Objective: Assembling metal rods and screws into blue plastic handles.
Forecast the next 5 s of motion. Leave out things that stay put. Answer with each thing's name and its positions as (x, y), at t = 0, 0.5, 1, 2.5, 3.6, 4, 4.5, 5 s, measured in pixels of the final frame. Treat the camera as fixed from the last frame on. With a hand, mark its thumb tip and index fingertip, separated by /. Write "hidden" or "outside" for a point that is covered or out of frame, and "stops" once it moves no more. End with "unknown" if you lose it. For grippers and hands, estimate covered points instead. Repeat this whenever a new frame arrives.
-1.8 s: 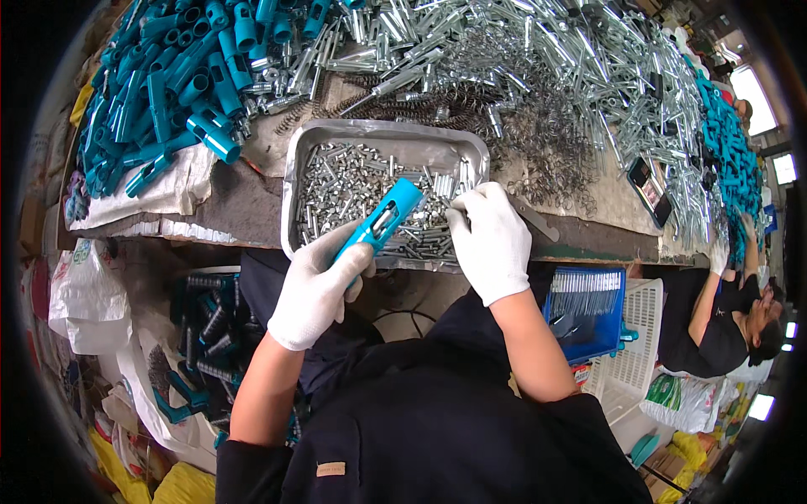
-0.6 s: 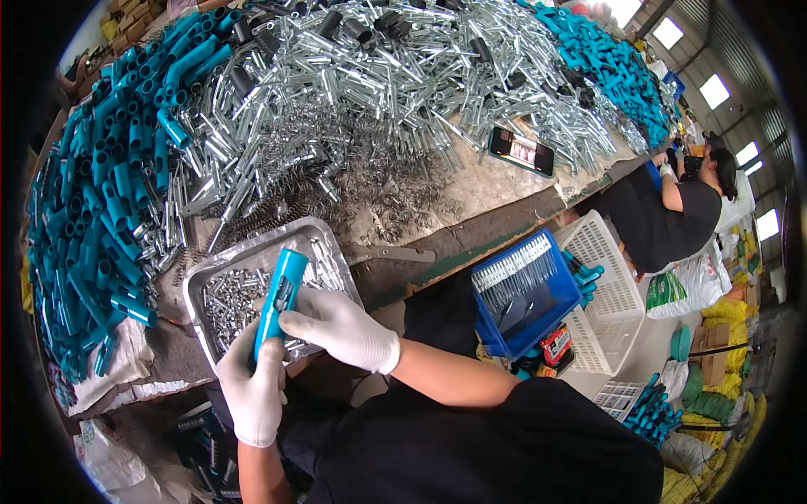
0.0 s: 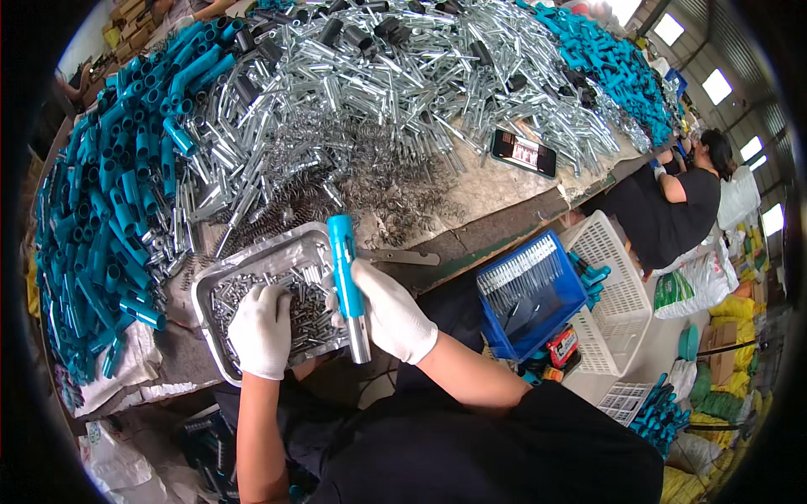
blue slotted plastic tube with metal shaft: (345, 275) (349, 284) (441, 237) (326, 322) (452, 249) (444, 253) (322, 317) (307, 318)
left hand: (284, 298)/(279, 296) (259, 286)/(265, 287) (312, 256)/(308, 249) (262, 325)/(255, 322) (370, 213)/(372, 206) (266, 274)/(273, 250) (265, 309)/(260, 308) (293, 334)/(288, 334)
right hand: (361, 262)/(333, 263) (359, 272)/(336, 276) (457, 225)/(426, 216) (335, 307)/(311, 317) (469, 236)/(434, 224) (460, 239)/(426, 230) (331, 310)/(317, 327) (312, 308)/(290, 311)

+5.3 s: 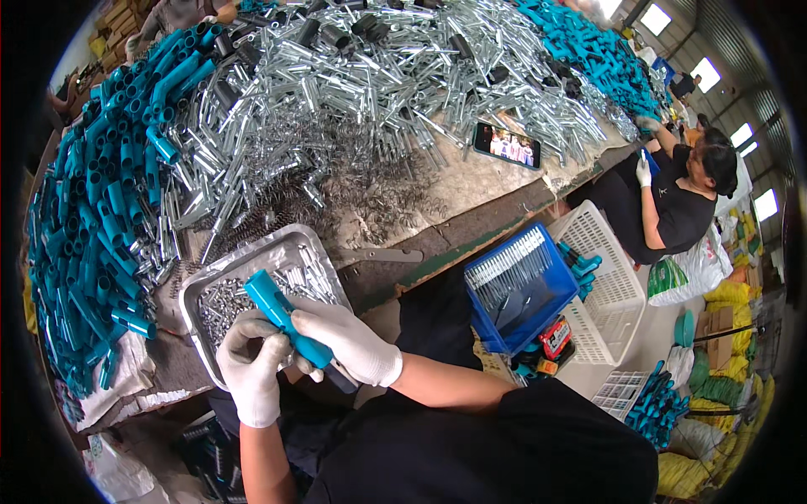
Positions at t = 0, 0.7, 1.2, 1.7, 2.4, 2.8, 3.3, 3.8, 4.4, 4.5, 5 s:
blue slotted plastic tube with metal shaft: (291, 323) (284, 321) (292, 312) (304, 323) (335, 288) (372, 242) (366, 258) (350, 260) (349, 260) (348, 258) (319, 343)
black plastic sleeve: (226, 94) (226, 94) (226, 94) (226, 94) (226, 94) (226, 94) (229, 109) (216, 129) (195, 191) (210, 216) (269, 357)
left hand: (280, 337)/(274, 339) (281, 326)/(268, 318) (253, 329)/(248, 326) (267, 328)/(258, 329) (325, 318)/(313, 320) (341, 276)/(329, 295) (245, 104)/(229, 111) (219, 124)/(206, 108) (207, 185)/(200, 170) (206, 209)/(208, 202) (238, 357)/(264, 325)
right hand: (294, 314)/(269, 306) (288, 320)/(271, 296) (293, 323)/(282, 305) (308, 297)/(291, 323) (350, 268)/(312, 289) (395, 220)/(359, 226) (372, 244)/(355, 255) (353, 256)/(341, 258) (350, 253)/(339, 259) (350, 252)/(338, 260) (319, 341)/(309, 355)

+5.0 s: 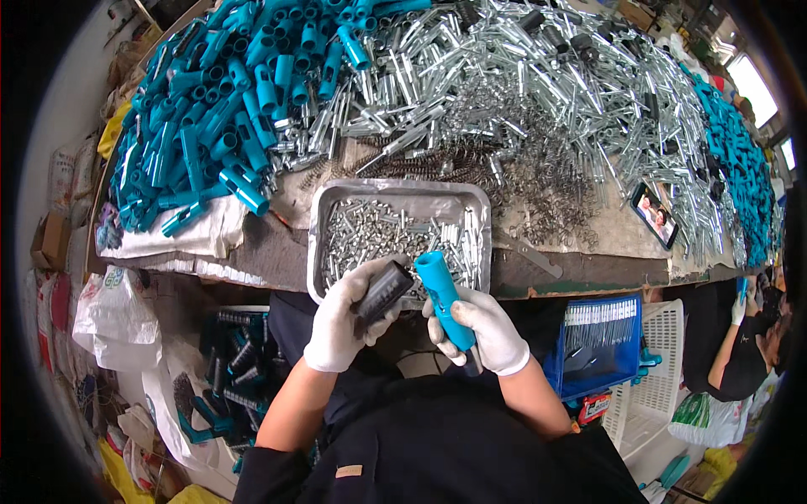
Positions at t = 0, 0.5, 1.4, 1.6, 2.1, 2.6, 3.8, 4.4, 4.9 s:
blue slotted plastic tube with metal shaft: (448, 305) (434, 316) (459, 298) (454, 303) (448, 297) (453, 297) (447, 284) (460, 363) (468, 391)
black plastic sleeve: (383, 294) (400, 258) (452, 265) (447, 267) (437, 264) (441, 270) (442, 275) (446, 329) (442, 360)
blue and black angled grip handle: hidden hidden hidden hidden hidden hidden (418, 153) (374, 247) (368, 280)
left hand: (360, 279)/(396, 261) (398, 274)/(409, 241) (408, 230)/(408, 223) (305, 179)/(301, 167) (319, 145)/(328, 135) (379, 129)/(372, 116) (416, 178)/(388, 113) (362, 239)/(396, 237) (376, 163)/(424, 174)
right hand: (454, 303)/(427, 311) (438, 326)/(425, 327) (450, 276)/(449, 248) (449, 277)/(439, 263) (434, 279)/(432, 254) (435, 286)/(439, 265) (433, 296)/(446, 265) (455, 314)/(398, 343) (457, 340)/(434, 358)

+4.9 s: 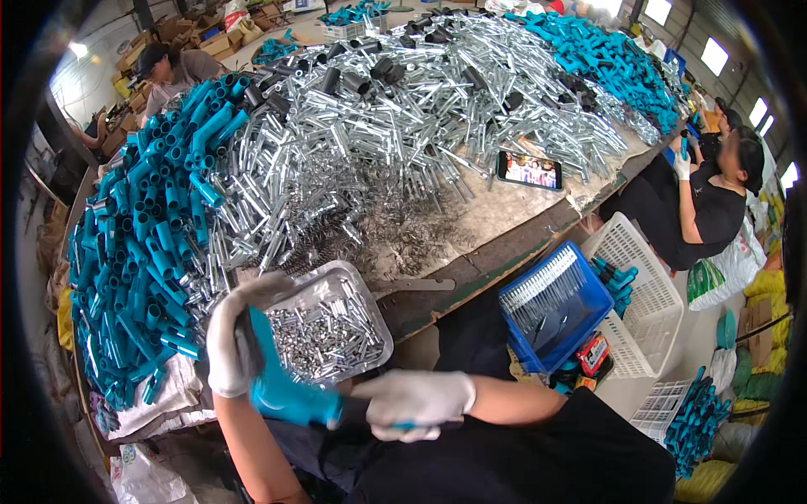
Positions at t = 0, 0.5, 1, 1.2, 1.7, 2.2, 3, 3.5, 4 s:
blue slotted plastic tube with metal shaft: (401, 425) (419, 365) (408, 377) (403, 383) (381, 379) (475, 364) hidden hidden (496, 415)
black plastic sleeve: (354, 412) (387, 341) (371, 365) (370, 360) (373, 358) (469, 345) (529, 399) (552, 420) (476, 412)
blue and black angled grip handle: (271, 378) (314, 304) (303, 359) (292, 312) (280, 304) (424, 302) (519, 416) (532, 383) (416, 401)
left hand: (234, 295)/(275, 282) (253, 296)/(289, 294) (284, 341)/(311, 322) (306, 326)/(317, 294) (326, 275)/(347, 290) (364, 462)/(366, 455) (379, 495)/(380, 484) (380, 503)/(387, 490) outside
right hand: (364, 391)/(361, 411) (390, 344)/(368, 355) (372, 373)/(370, 375) (382, 333)/(347, 389) (362, 406)/(364, 402) (463, 389)/(464, 392) (543, 459)/(546, 456) (542, 450)/(542, 451) (484, 429)/(486, 425)

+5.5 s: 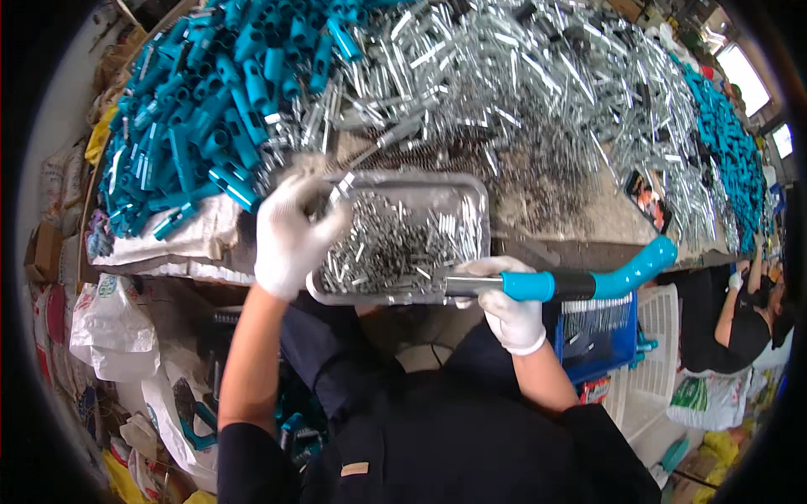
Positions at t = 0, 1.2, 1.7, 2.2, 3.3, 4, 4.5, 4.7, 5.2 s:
blue slotted plastic tube with metal shaft: (526, 286) (522, 329) (526, 327) (532, 323) (541, 314) (543, 324) (474, 386) (453, 365) (424, 326)
black plastic sleeve: (572, 285) (570, 325) (570, 325) (575, 323) (584, 306) (597, 303) (514, 400) (489, 375) (433, 329)
blue and black angled grip handle: (637, 270) (641, 303) (630, 304) (634, 305) (632, 279) (662, 247) (568, 410) (535, 385) (450, 332)
short silver metal rod: (340, 190) (422, 331) (424, 330) (433, 315) (448, 330) (467, 349) (420, 364) (411, 351) hidden
left hand: (341, 209)/(327, 194) (419, 332)/(420, 339) (435, 342)/(434, 318) (443, 337)/(453, 281) (475, 357)/(472, 287) (466, 352)/(469, 335) (428, 387)/(442, 376) (416, 368)/(427, 366) (372, 295)/(370, 287)
right hand: (482, 299)/(472, 267) (475, 346)/(462, 316) (478, 338)/(467, 315) (487, 325)/(477, 306) (502, 316)/(494, 306) (488, 332)/(495, 335) (540, 392)/(527, 382) (539, 403)/(511, 372) (439, 340)/(448, 330)

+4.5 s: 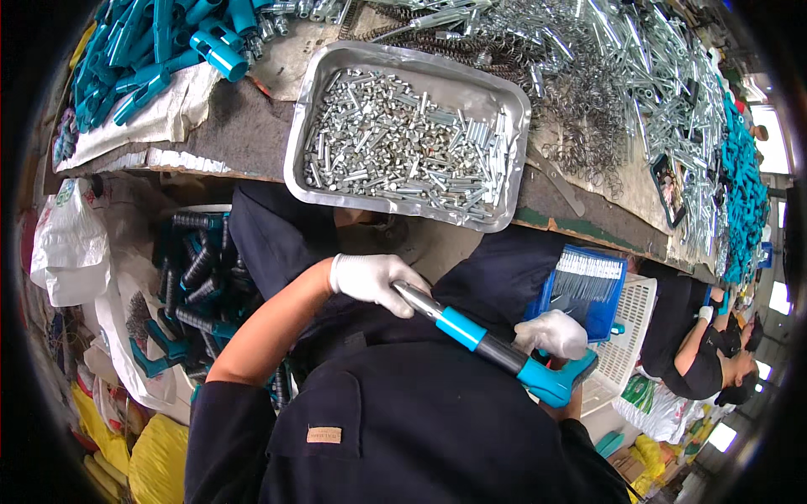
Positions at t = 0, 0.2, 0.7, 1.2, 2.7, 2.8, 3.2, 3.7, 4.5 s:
blue slotted plastic tube with metal shaft: (460, 329) (440, 299) (409, 247) hidden hidden hidden hidden (156, 389) hidden
black plastic sleeve: (502, 354) (479, 318) (419, 252) hidden hidden hidden hidden (137, 400) hidden
blue and black angled grip handle: (557, 379) (526, 342) (437, 259) (376, 257) hidden hidden (418, 271) (102, 396) hidden
short silver metal rod: (403, 291) (395, 273) hidden hidden hidden hidden hidden hidden hidden
left hand: (409, 321)/(425, 309) (396, 294)/(407, 293) (356, 202)/(355, 192) (360, 210)/(357, 192) (431, 287)/(445, 270) (435, 287)/(443, 270) (407, 299)/(389, 287) (119, 401)/(125, 392) (149, 312)/(147, 312)
right hand: (527, 350)/(515, 336) (526, 363)/(504, 321) (425, 266)/(435, 257) (380, 260)/(393, 256) (392, 274)/(395, 262) (437, 279)/(447, 265) (440, 216)/(436, 218) (457, 220)/(410, 244) (447, 258)/(392, 266)

